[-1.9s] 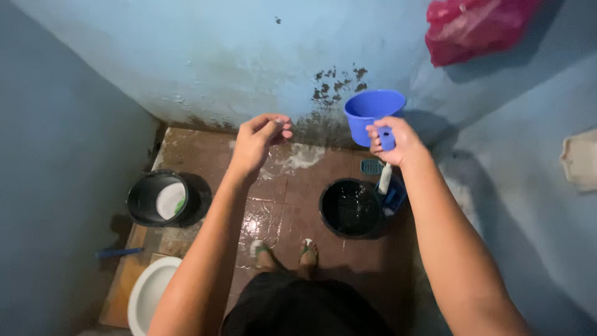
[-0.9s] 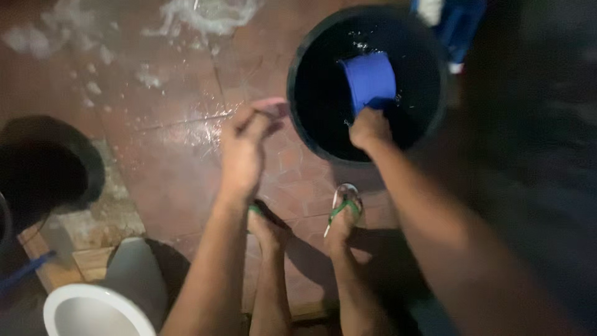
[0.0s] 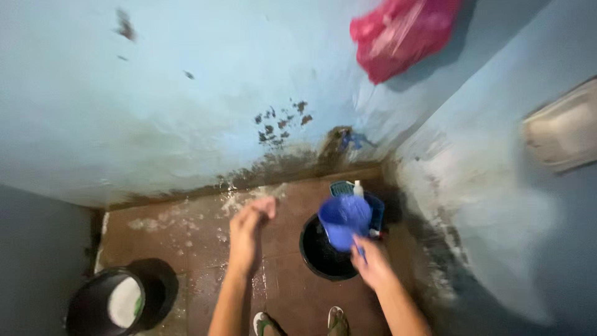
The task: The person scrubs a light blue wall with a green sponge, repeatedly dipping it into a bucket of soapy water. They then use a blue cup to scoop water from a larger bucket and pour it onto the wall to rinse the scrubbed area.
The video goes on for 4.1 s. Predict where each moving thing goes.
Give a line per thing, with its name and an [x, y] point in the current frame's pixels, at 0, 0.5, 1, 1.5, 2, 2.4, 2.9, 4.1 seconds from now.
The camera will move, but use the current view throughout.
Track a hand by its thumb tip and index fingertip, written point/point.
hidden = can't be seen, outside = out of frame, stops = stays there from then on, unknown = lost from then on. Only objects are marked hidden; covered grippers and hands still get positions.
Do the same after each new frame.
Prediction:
blue plastic dipper cup: [345, 220] [305, 124] [314, 178] [315, 110] [313, 119] [325, 164] [264, 133] [394, 264]
left hand: [258, 208]/[271, 204] [111, 184]/[133, 164] [110, 206]/[131, 184] [124, 205]/[135, 181] [132, 216]/[136, 192] [72, 266]/[72, 243] outside [310, 251]/[317, 236]
right hand: [355, 238]/[356, 245] [323, 135]/[321, 142] [335, 182]/[334, 189] [325, 127]/[326, 130] [326, 119]/[327, 122] [330, 153]/[332, 156] [255, 130]/[262, 134] [405, 288]/[401, 288]

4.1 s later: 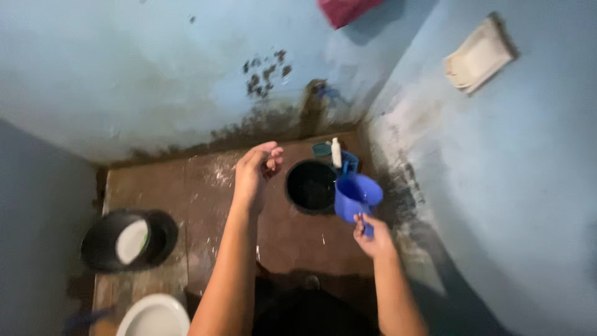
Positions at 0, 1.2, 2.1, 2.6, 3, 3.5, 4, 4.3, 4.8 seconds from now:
blue plastic dipper cup: [357, 197] [332, 170] [410, 76] [372, 96] [334, 165] [290, 189] stops
left hand: [263, 151]/[272, 144] [288, 68]/[302, 68] [309, 58]/[320, 50] [296, 76]/[305, 68] [236, 128]/[249, 124] [194, 168]/[206, 163] [111, 249]/[124, 237] [115, 246]/[128, 235] [175, 220]/[185, 214]
right hand: [364, 215]/[362, 216] [341, 176]/[338, 179] [410, 87]/[412, 87] [389, 107]/[385, 112] [349, 154]/[349, 159] [300, 155]/[294, 158] [248, 154]/[244, 158] [252, 156]/[249, 160] [313, 182]/[311, 184]

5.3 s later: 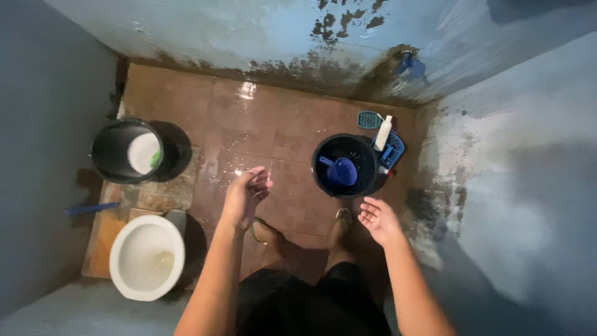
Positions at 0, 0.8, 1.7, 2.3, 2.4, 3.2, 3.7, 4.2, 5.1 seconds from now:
blue plastic dipper cup: [342, 172] [342, 172] [316, 162] [337, 166] [347, 163] [362, 132] [361, 149] [313, 224] [264, 195]
black water bucket: [345, 166] [345, 166] [318, 168] [319, 184] [328, 184] [311, 190] stops
left hand: [253, 172]/[262, 168] [292, 155]/[295, 152] [298, 190]/[294, 184] [294, 184]/[288, 182] [304, 172]/[302, 170] [316, 168]/[317, 166] [307, 182]/[308, 179] [270, 204]/[272, 200] [230, 204]/[232, 199]
right hand: [373, 200]/[367, 201] [320, 150]/[309, 160] [318, 177]/[319, 178] [339, 191]/[342, 190] [351, 190]/[352, 189] [368, 145]/[368, 146] [379, 163]/[379, 164] [324, 237]/[323, 237] [297, 206]/[295, 205]

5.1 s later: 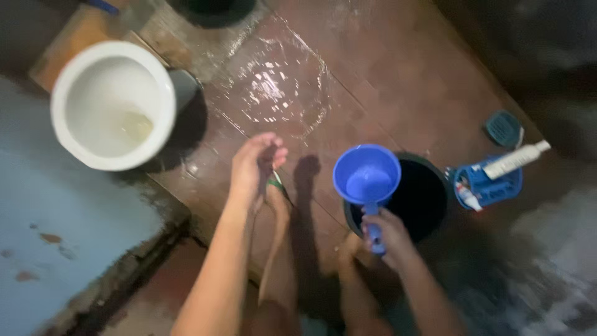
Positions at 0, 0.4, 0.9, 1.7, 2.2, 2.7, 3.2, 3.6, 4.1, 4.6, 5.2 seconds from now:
blue plastic dipper cup: [368, 175] [420, 177] [402, 167] [429, 156] [432, 120] [504, 139] [582, 50] [481, 120] [522, 119] [485, 130] [480, 136]
left hand: [264, 140]/[272, 134] [334, 136]/[345, 127] [346, 170]/[351, 157] [273, 149]/[291, 132] [206, 109]/[231, 94] [182, 93]/[206, 84] [332, 107]/[347, 103] [525, 140]/[522, 142] [547, 154]/[547, 158] [513, 171]/[510, 174] [512, 181]/[506, 181]
right hand: [365, 217]/[362, 212] [415, 204]/[416, 205] [414, 194]/[409, 190] [417, 179]/[422, 177] [454, 163]/[446, 159] [497, 135]/[499, 135] [549, 95]/[556, 89] [591, 169]/[571, 174] outside outside outside

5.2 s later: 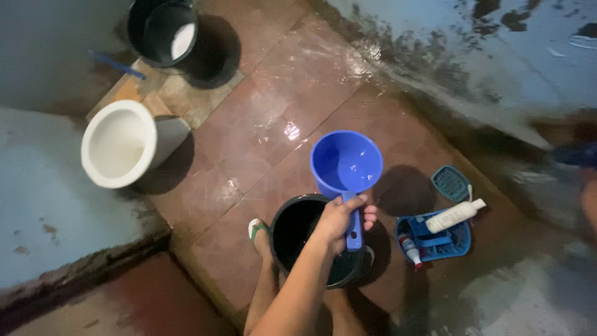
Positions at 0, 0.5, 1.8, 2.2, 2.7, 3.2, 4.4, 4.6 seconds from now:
blue plastic dipper cup: [346, 164] [400, 134] [499, 102] [496, 79] [358, 131] [276, 243] [419, 138] [491, 151]
blue tap handle: [586, 155] hidden hidden hidden hidden hidden hidden [559, 191]
left hand: [364, 198]/[364, 199] [412, 159]/[412, 171] [367, 159]/[373, 157] [291, 128]/[305, 121] [234, 156]/[246, 149] [209, 216]/[220, 210] [248, 170]/[261, 162] [300, 171]/[314, 164]
right hand: [572, 188]/[585, 183] [465, 157]/[440, 163] [500, 127]/[490, 131] [498, 111]/[487, 115] [372, 156]/[368, 161] [283, 247]/[284, 249] [410, 164]/[412, 165] [464, 181]/[466, 183]

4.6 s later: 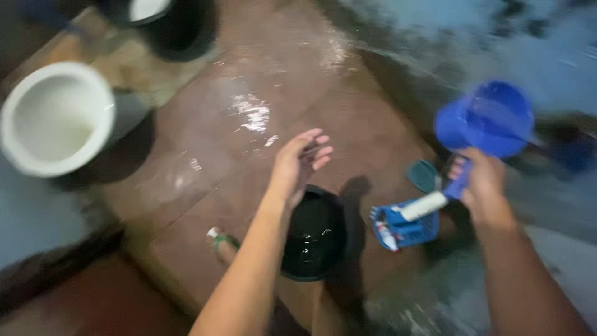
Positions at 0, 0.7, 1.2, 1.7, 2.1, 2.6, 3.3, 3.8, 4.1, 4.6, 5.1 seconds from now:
blue plastic dipper cup: [486, 119] [450, 112] [458, 109] [473, 103] [465, 99] [435, 107] [259, 98] [5, 125] outside outside [108, 64]
left hand: [306, 136]/[318, 130] [380, 131]/[392, 125] [344, 137]/[357, 129] [325, 130]/[339, 121] [332, 120]/[346, 113] [338, 120]/[346, 116] [148, 125]/[165, 116] outside outside outside outside
right hand: [458, 150]/[460, 152] [440, 154]/[437, 155] [446, 151]/[450, 152] [454, 139]/[457, 140] [443, 139]/[445, 140] [415, 143]/[415, 144] [272, 142]/[277, 132] [49, 137]/[54, 140] [2, 89]/[7, 100] [7, 6]/[6, 25] [134, 84]/[134, 90]

